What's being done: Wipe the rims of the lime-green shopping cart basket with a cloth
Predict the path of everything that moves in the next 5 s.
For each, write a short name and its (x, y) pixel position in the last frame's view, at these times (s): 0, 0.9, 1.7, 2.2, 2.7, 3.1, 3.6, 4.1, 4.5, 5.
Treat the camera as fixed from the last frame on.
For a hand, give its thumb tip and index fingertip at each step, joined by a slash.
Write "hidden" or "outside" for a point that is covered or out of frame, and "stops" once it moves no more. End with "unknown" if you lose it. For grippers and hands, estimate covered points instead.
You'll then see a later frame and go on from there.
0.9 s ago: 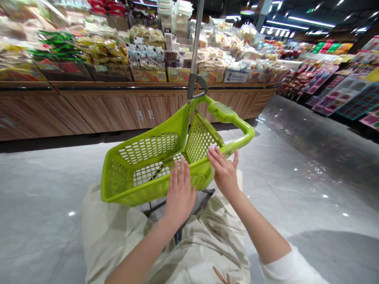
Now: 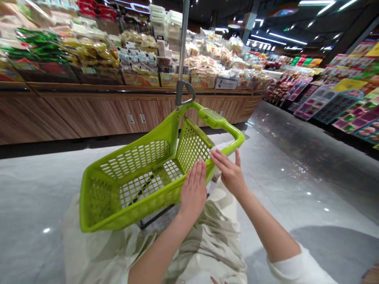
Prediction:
lime-green shopping cart: (159, 170) (165, 164) stops
small white cloth: (214, 151) (239, 146) (241, 143) (232, 147) (211, 155) (209, 153) (229, 151) (246, 141) (243, 140) (242, 138)
right hand: (228, 165)/(214, 151) (240, 158)/(229, 142) (241, 157)/(228, 143) (238, 157)/(225, 143) (229, 161)/(213, 150) (228, 161)/(213, 150) (236, 158)/(222, 145) (246, 154)/(235, 138) stops

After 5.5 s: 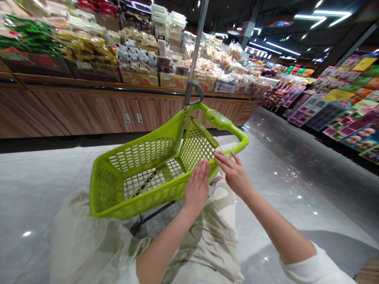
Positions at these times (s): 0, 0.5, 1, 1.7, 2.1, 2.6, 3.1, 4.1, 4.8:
small white cloth: (217, 155) (231, 153) (243, 144) (228, 151) (229, 147) (246, 140) (223, 149) (237, 148) (242, 140)
left hand: (206, 181)/(208, 163) (207, 180)/(209, 162) (207, 181)/(208, 162) (207, 181)/(208, 163) (206, 181)/(208, 162) (218, 183)/(209, 162) (213, 183)/(210, 162) (212, 182)/(210, 162) (208, 180)/(210, 163)
right hand: (236, 162)/(220, 152) (238, 160)/(225, 147) (243, 156)/(232, 142) (235, 160)/(221, 149) (236, 159)/(222, 148) (246, 154)/(234, 141) (234, 160)/(221, 149) (241, 156)/(227, 145) (249, 142)/(238, 140)

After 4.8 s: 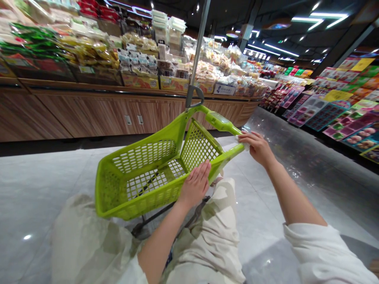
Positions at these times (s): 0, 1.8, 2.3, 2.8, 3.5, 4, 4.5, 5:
lime-green shopping cart: (169, 166) (167, 144) (165, 144) (165, 143) (162, 144) (162, 143) (163, 141) (167, 137)
small white cloth: (242, 141) (173, 165) (173, 165) (204, 153) (169, 157) (188, 147) (178, 143) (169, 142)
right hand: (249, 143)/(238, 142) (180, 166)/(170, 164) (181, 165)/(169, 163) (214, 167)/(204, 152) (186, 168)/(173, 156) (193, 164)/(182, 150) (184, 158)/(174, 143) (185, 155)/(172, 139)

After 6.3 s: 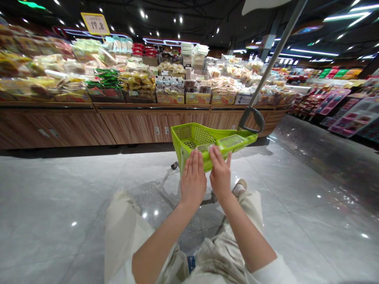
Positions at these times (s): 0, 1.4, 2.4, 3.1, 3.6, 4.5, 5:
small white cloth: (211, 148) (210, 151) (215, 149) (221, 147) (216, 148) (223, 146) (205, 152)

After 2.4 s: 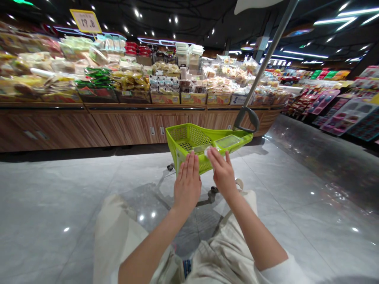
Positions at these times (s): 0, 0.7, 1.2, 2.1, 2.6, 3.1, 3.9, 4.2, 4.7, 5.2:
small white cloth: (208, 151) (214, 149) (209, 150) (216, 148) (198, 155) (215, 151) (199, 154) (205, 151) (207, 154) (205, 151)

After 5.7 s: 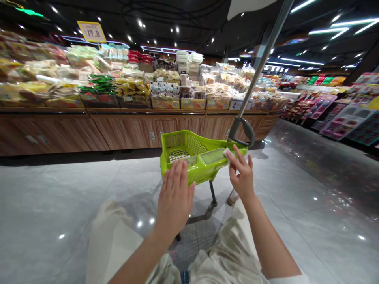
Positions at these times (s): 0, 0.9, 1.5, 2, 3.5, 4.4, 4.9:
small white cloth: (227, 154) (230, 157) (210, 159) (207, 161) (210, 158) (231, 153) (214, 156)
left hand: (194, 184)/(188, 164) (203, 187)/(201, 166) stops
right hand: (234, 165)/(227, 151) (228, 171)/(224, 152) (219, 175)/(214, 156) (218, 175)/(211, 158) (220, 174)/(210, 157) (228, 170)/(223, 151) (221, 173)/(216, 156)

